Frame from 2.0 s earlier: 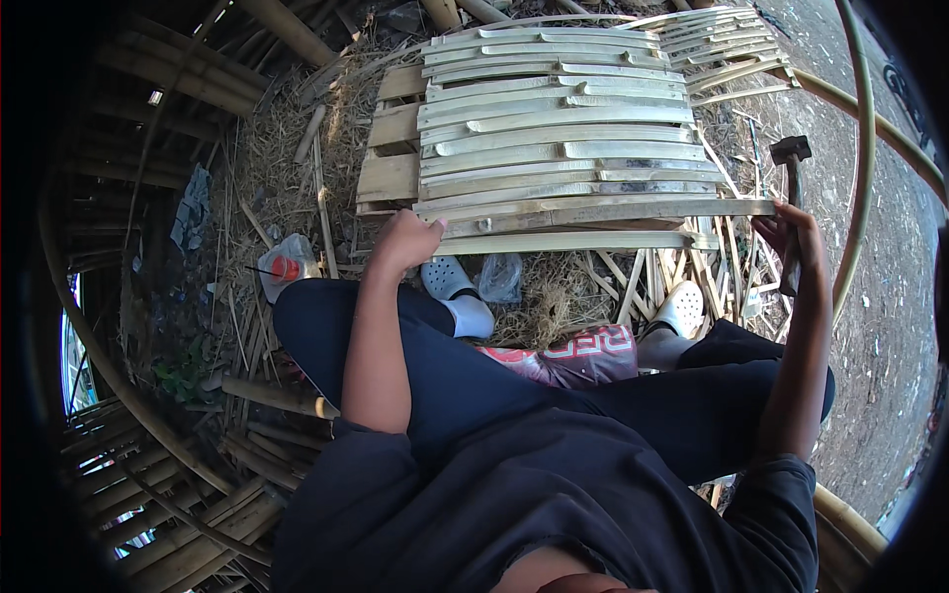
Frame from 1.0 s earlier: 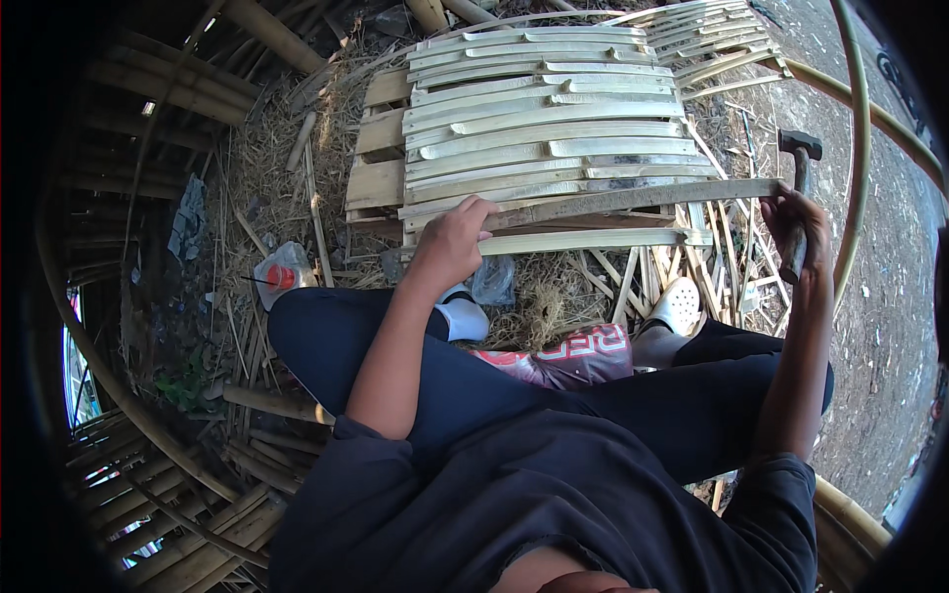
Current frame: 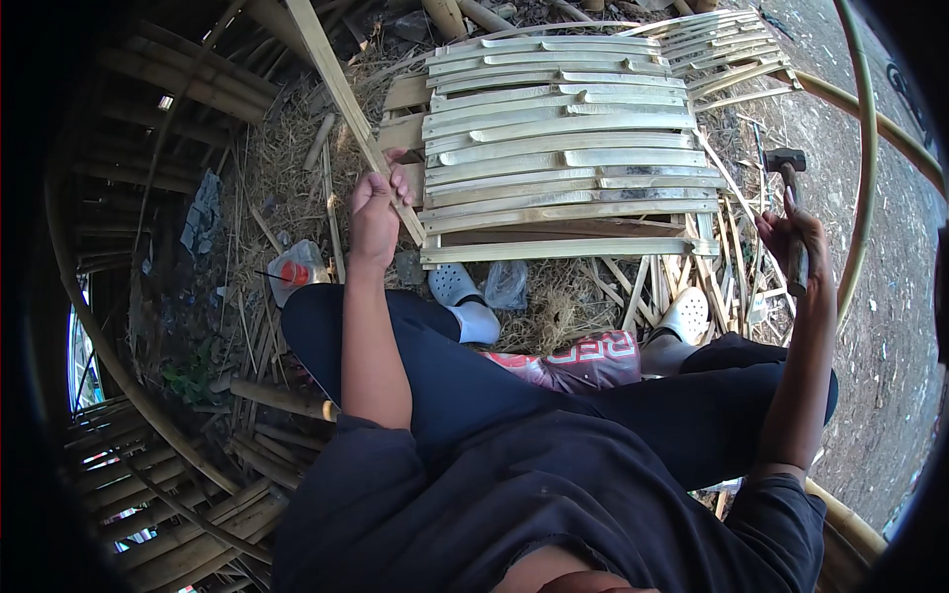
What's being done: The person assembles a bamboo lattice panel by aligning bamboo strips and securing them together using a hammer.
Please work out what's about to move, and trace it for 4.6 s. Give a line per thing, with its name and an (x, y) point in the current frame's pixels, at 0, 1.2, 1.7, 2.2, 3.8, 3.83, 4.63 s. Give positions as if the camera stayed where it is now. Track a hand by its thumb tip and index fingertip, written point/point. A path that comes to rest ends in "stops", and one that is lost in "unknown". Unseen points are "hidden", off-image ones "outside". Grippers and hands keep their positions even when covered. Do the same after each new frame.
bamboo strip: (350, 108) (416, 150) (445, 179) (464, 183) (459, 200) stops
hammer: (790, 200) (639, 173) stops
left hand: (375, 166)/(400, 153) (480, 172)/(456, 158) (525, 199)/(496, 191) (535, 201)/(507, 195) (544, 220)/(509, 210) (546, 222)/(512, 212) (551, 231)/(516, 217)
right hand: (787, 201)/(776, 196) (646, 216)/(672, 222) (617, 215)/(608, 255) (617, 231)/(616, 255) (640, 239)/(628, 272) (635, 238)/(625, 270) (615, 283)/(587, 266)

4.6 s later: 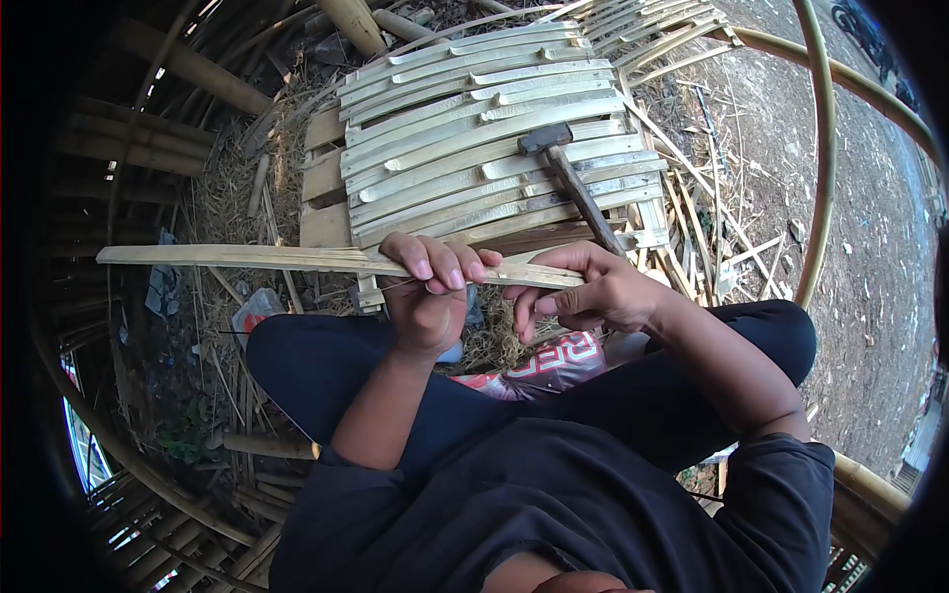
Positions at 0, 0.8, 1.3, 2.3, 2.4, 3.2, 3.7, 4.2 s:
bamboo strip: (356, 261) (353, 252) (354, 244) (414, 216) (415, 216) (415, 223) (433, 207) (414, 210)
left hand: (460, 276)/(421, 268) (444, 270)/(413, 261) (441, 263)/(415, 251) (449, 213)/(451, 210) (447, 212)/(450, 211) (436, 217)/(445, 208) (451, 211)/(468, 217) (494, 234)/(537, 195)
right hand: (544, 311)/(511, 297) (542, 310)/(504, 296) (541, 311)/(514, 291) (562, 302)/(558, 267) (561, 299)/(558, 266) (547, 283)/(555, 252) (566, 250)/(566, 223) (558, 252)/(562, 218)

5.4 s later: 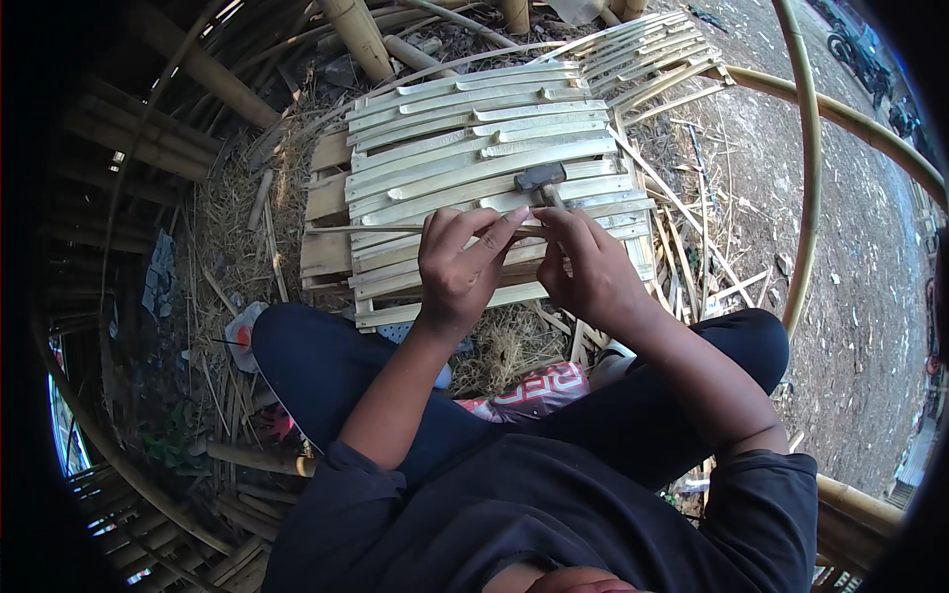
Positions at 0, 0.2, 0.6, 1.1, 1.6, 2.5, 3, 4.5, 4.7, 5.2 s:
bamboo strip: (412, 227) (412, 225) (407, 218) (391, 216) (390, 217) (400, 217) (401, 215) (382, 210) stops
left hand: (507, 238)/(524, 209) (514, 231)/(523, 204) (514, 217)/(519, 192) (492, 211)/(498, 190) (488, 215)/(500, 196) (482, 222)/(503, 200) (487, 219)/(508, 190) (467, 209)/(485, 185) stops
right hand: (551, 250)/(538, 209) (543, 244)/(546, 197) (549, 222)/(537, 176) (525, 228)/(508, 186) (534, 218)/(511, 197) (500, 231)/(518, 203) (533, 226)/(528, 188) (529, 175)/(521, 214) (520, 184)/(523, 230) (515, 187)/(526, 232)

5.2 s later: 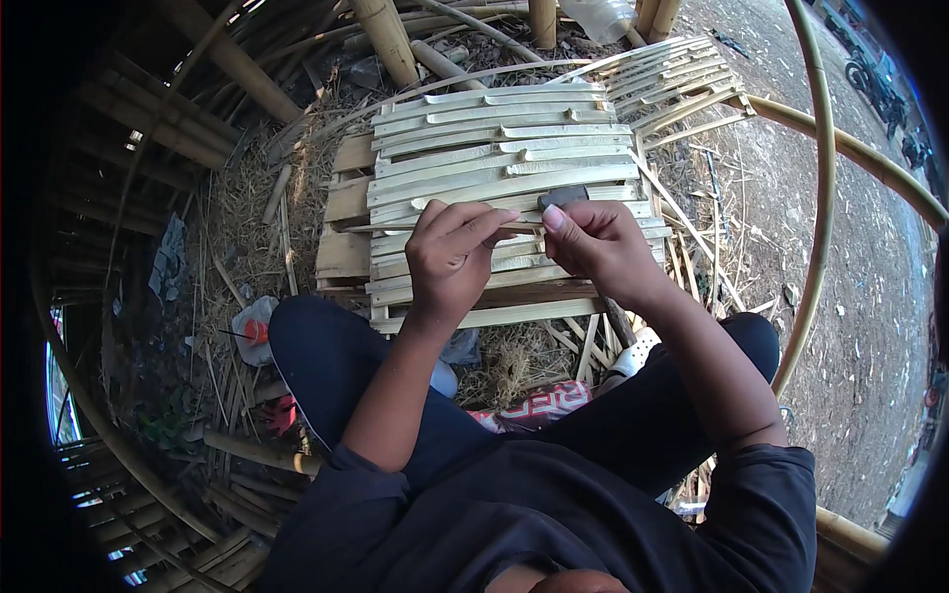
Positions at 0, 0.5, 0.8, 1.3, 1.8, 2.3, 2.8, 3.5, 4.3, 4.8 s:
bamboo strip: (406, 225) (407, 226) (406, 225) (406, 224) (408, 231) (404, 239) (391, 237) (383, 236) (381, 234) (466, 246)
left hand: (498, 229)/(514, 210) (492, 227)/(510, 207) (492, 229)/(512, 209) (491, 228)/(509, 208) (503, 254)/(514, 226) (517, 294)/(507, 250) (501, 295)/(489, 257) (485, 275)/(481, 259) (472, 270)/(484, 261) (460, 251)/(491, 224)
right hand: (546, 212)/(552, 255) (530, 227)/(562, 272) (529, 229)/(558, 270) (528, 242)/(539, 261) (520, 273)/(534, 274) (523, 306)/(513, 273) (509, 315)/(513, 276) (511, 299)/(517, 275) (498, 281)/(517, 301) (536, 259)/(552, 286)

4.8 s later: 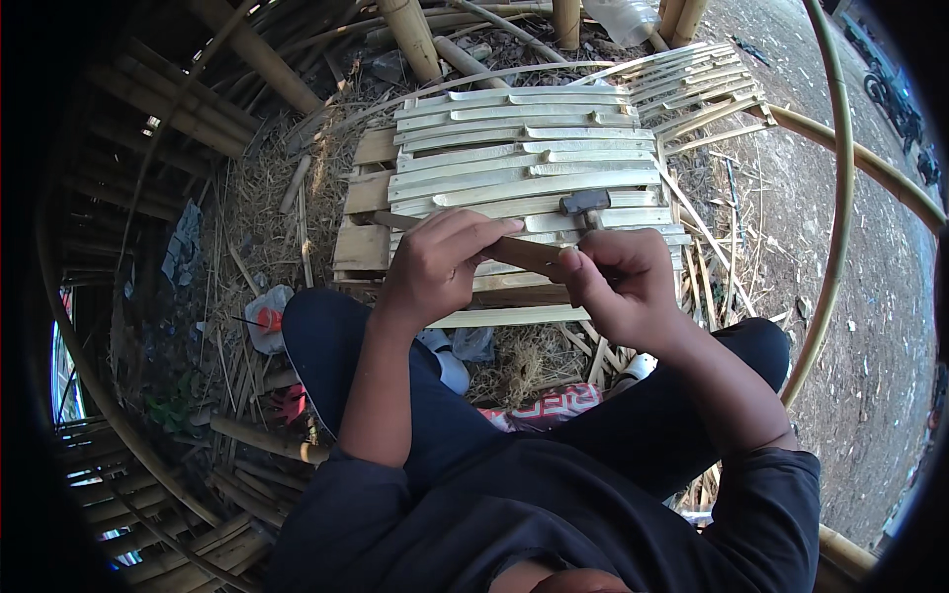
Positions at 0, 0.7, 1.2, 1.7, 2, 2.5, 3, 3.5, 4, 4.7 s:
bamboo strip: (489, 245) (491, 219) (489, 235) (489, 232) (482, 218) (471, 192) (509, 182) (469, 203) (458, 205) (481, 189)
left hand: (482, 249)/(515, 224) (477, 227)/(428, 159) (556, 283)/(566, 291) (563, 293)/(561, 286) (571, 297)/(559, 279) (566, 297)/(556, 275) (560, 295)/(557, 265) (561, 277)/(544, 254) (554, 268)/(556, 267) (557, 251)/(559, 255)
right hand: (560, 261)/(574, 289) (623, 270)/(601, 309) (581, 340)/(572, 311) (577, 341)/(583, 311) (581, 338)/(586, 326) (584, 339)/(586, 329) (566, 345)/(568, 329) (585, 315)/(589, 307) (587, 327)/(595, 317) (591, 326)/(592, 310)

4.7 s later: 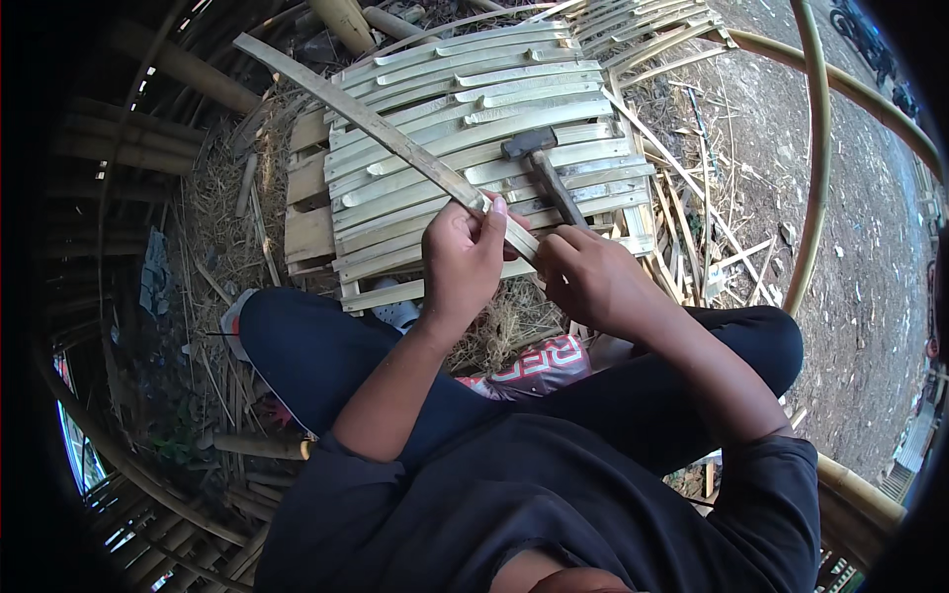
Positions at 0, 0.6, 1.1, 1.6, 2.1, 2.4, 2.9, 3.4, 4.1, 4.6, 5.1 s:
bamboo strip: (406, 150) (383, 138) (419, 128) (435, 141) (460, 161) (466, 162) (466, 162) (466, 162) (445, 118) (392, 161) (477, 199)
left hand: (499, 201)/(503, 206) (499, 218)/(498, 214) (511, 214)/(511, 222) (511, 216)/(510, 218) (520, 223)/(512, 240) (524, 293)/(505, 286) outside unknown
right hand: (550, 278)/(548, 260) (540, 282)/(554, 270) (548, 296)/(553, 291) (550, 299)/(555, 296) (546, 291)/(557, 290) (552, 341)/(554, 319) outside (548, 405)/(538, 393) (551, 239)/(559, 235) (439, 236)/(463, 237) (507, 211)/(530, 216)

